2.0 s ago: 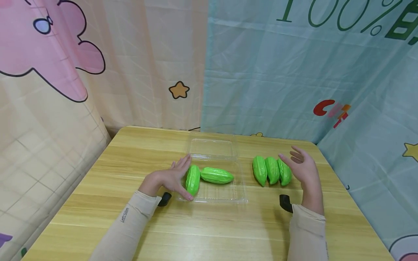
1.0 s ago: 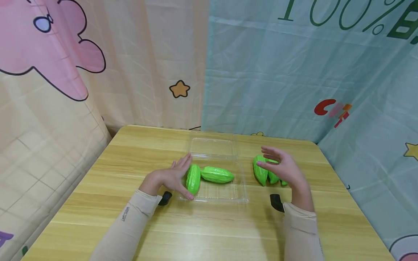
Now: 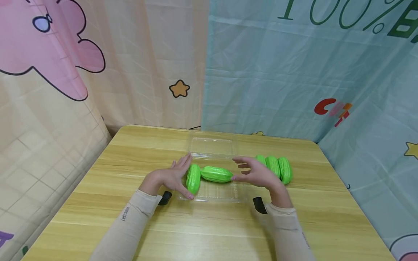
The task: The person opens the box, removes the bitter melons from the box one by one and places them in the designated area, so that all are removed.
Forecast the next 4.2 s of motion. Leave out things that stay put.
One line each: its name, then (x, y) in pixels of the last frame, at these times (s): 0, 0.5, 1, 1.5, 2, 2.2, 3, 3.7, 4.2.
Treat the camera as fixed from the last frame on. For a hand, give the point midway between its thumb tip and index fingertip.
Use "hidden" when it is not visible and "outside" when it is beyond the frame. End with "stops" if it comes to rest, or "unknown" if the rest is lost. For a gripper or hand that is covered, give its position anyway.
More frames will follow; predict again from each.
green bitter melon: (217, 175) (217, 175) (217, 175) (216, 174) (216, 173) (216, 175) (215, 175) (222, 164) (234, 155)
right hand: (231, 170) (222, 177) (219, 180) (217, 180) (217, 178) (217, 179) (218, 181) (225, 167) (240, 160)

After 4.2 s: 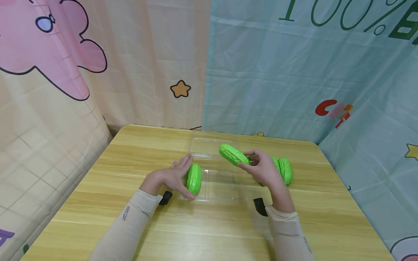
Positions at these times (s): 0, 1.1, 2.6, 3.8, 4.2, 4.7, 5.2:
green bitter melon: (234, 156) (282, 151) (299, 165) (298, 169) stops
right hand: (240, 160) (287, 155) (304, 170) (303, 170) (306, 162) (297, 149) (269, 150)

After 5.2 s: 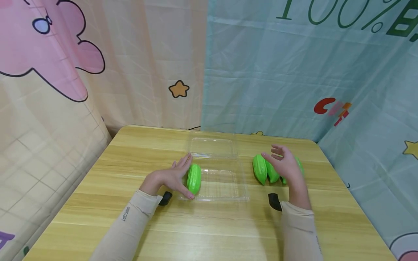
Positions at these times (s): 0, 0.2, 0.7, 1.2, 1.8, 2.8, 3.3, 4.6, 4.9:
green bitter melon: (194, 179) (194, 179) (194, 179) (194, 179) (194, 179) (197, 179) (198, 179) (220, 157) (227, 152)
right hand: (267, 149) (261, 150) (243, 154) (226, 160) (205, 171) (196, 179) (197, 180) (222, 159) (229, 154)

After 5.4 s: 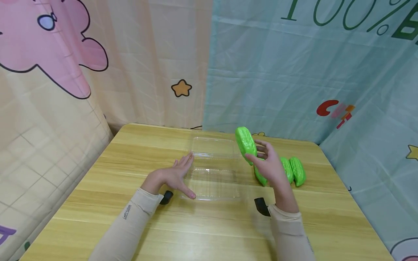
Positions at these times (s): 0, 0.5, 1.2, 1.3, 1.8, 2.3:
green bitter melon: (246, 145) (265, 144) (290, 148) (293, 150) (307, 158) hidden
right hand: (251, 147) (271, 144) (295, 150) (298, 151) (313, 159) unknown

